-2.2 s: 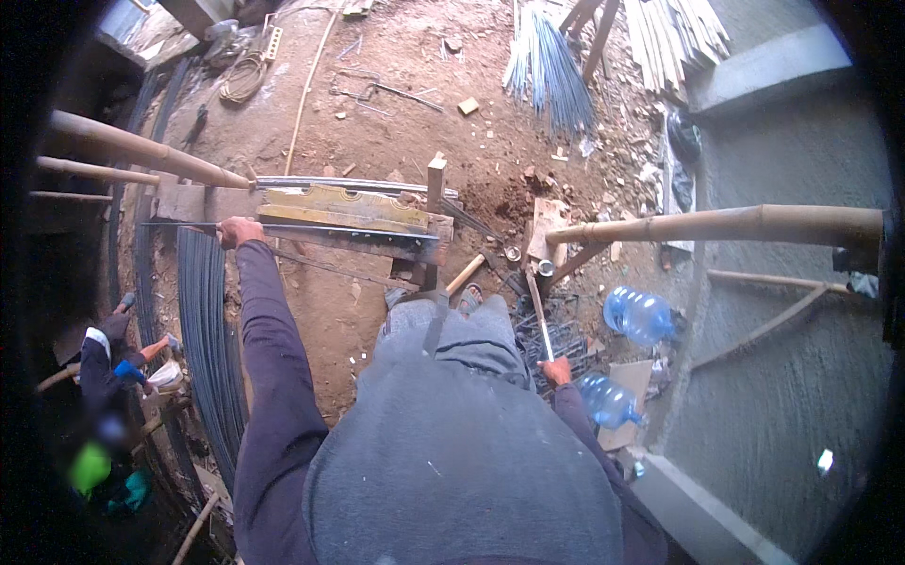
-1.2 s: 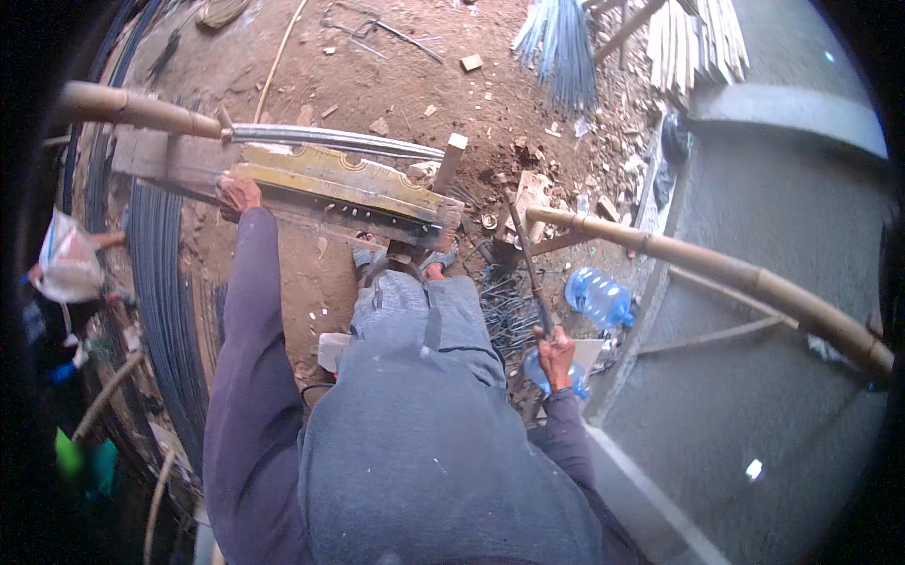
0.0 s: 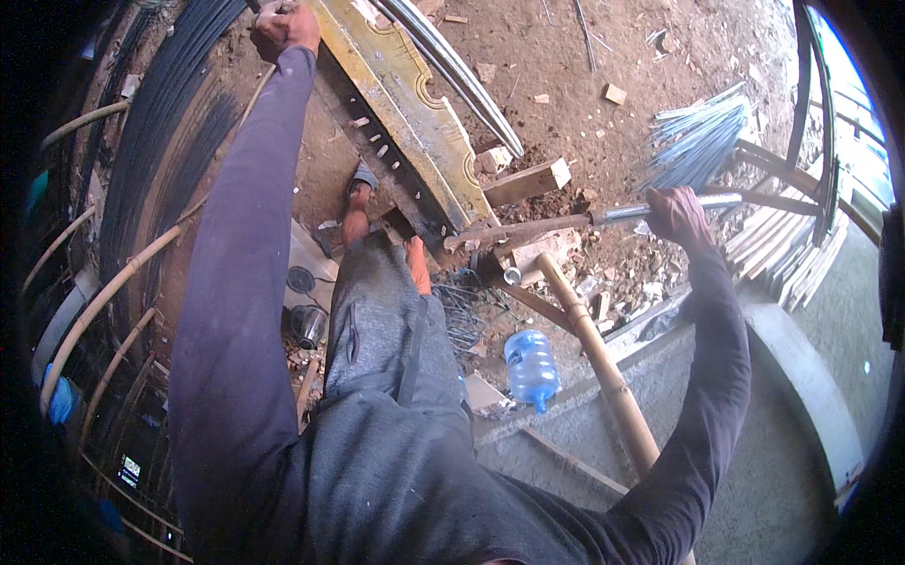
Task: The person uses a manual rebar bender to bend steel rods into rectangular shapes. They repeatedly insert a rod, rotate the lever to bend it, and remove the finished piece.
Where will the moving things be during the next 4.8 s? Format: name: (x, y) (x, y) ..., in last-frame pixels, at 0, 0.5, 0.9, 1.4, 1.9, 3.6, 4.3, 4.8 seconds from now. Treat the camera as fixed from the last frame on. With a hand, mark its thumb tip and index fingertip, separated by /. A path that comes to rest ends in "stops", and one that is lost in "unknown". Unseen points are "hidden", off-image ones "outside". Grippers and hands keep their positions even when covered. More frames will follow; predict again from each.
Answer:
metal rebar bending lever: (591, 219) (579, 244) (568, 249) (446, 297) (426, 338) (614, 392) (564, 341) (576, 342)
thin steel rod: (346, 93) (338, 89) (326, 76) (355, 42) (348, 42) hidden (460, 247) (474, 239)
left hand: (288, 5)/(285, 4) (294, 4)/(290, 3) outside outside (314, 16)/(310, 5) unknown
right hand: (656, 205)/(658, 206) (638, 245)/(642, 243) (624, 253)/(631, 258) (453, 353)/(450, 363) (429, 380)/(426, 390) (541, 399)/(545, 383) (525, 364)/(538, 354) (547, 363)/(554, 362)

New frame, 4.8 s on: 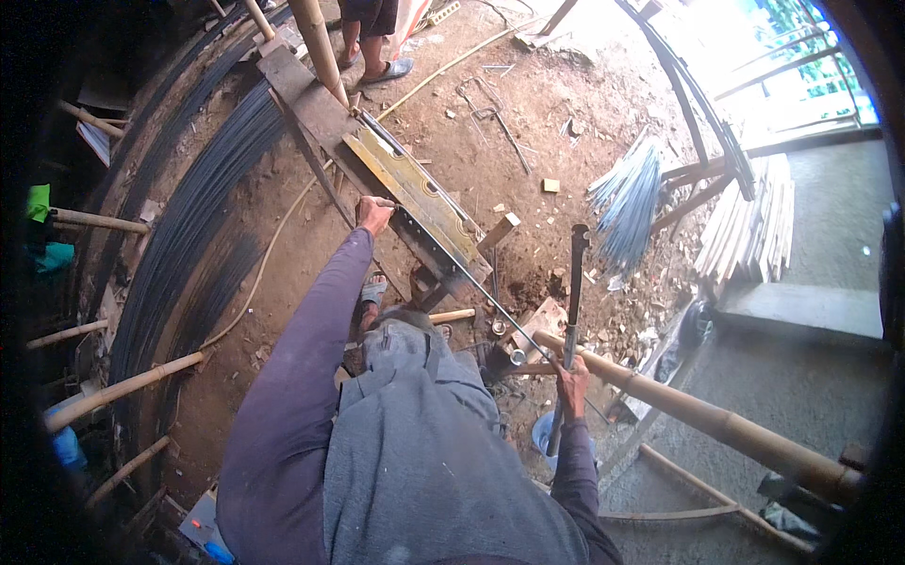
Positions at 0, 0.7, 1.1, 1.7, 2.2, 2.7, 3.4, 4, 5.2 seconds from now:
metal rebar bending lever: (570, 336) (551, 340) (561, 341) (566, 287) (549, 249) (545, 256) (546, 280) (508, 355) (475, 365)
thin steel rod: (474, 281) (472, 287) (475, 291) (478, 296) (471, 289) (472, 290) (468, 298) (437, 309) (422, 300)
left hand: (391, 209)/(392, 207) (386, 212)/(388, 205) (393, 210)/(389, 209) (397, 211)/(389, 209) (396, 212)/(389, 212) (392, 214)/(388, 212) (393, 212)/(387, 208) (397, 232)/(389, 217) (322, 377)/(320, 380)
right hand: (555, 359)/(562, 361) (541, 356)/(542, 360) (550, 357)/(556, 360) (592, 285)/(598, 284) (577, 234)/(579, 232) (572, 244)/(575, 243) (605, 275)/(606, 274) (527, 405)/(535, 408) (477, 425)/(481, 425)

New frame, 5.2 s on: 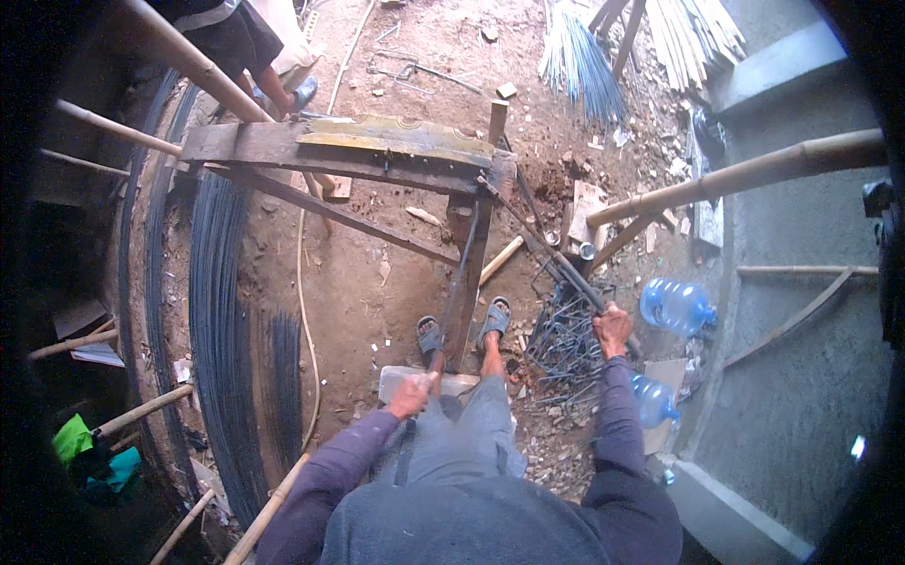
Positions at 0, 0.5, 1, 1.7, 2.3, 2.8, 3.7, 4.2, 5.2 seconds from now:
metal rebar bending lever: (561, 263) (567, 252) (529, 260) (607, 266) (619, 192) (616, 147) (590, 161) (624, 113) (554, 112)
thin steel rod: (471, 233) (483, 218) (471, 247) (518, 259) (446, 198) (497, 154) (484, 178) (495, 192) (509, 185)
left hand: (426, 375)/(426, 381) (469, 389)/(471, 391) (446, 296)/(447, 306) (447, 236)/(451, 231) (333, 175)/(314, 162) (399, 191)/(404, 207) (396, 212)/(400, 219) (396, 212)/(398, 229) (411, 189)/(410, 199)
right hand: (603, 318)/(606, 316) (591, 320)/(604, 324) (536, 343)/(544, 342) (563, 358)/(570, 338) (604, 247)/(596, 246) (622, 185)/(624, 199) (600, 199)/(611, 199) (632, 163)/(632, 149) (568, 80)/(566, 79)

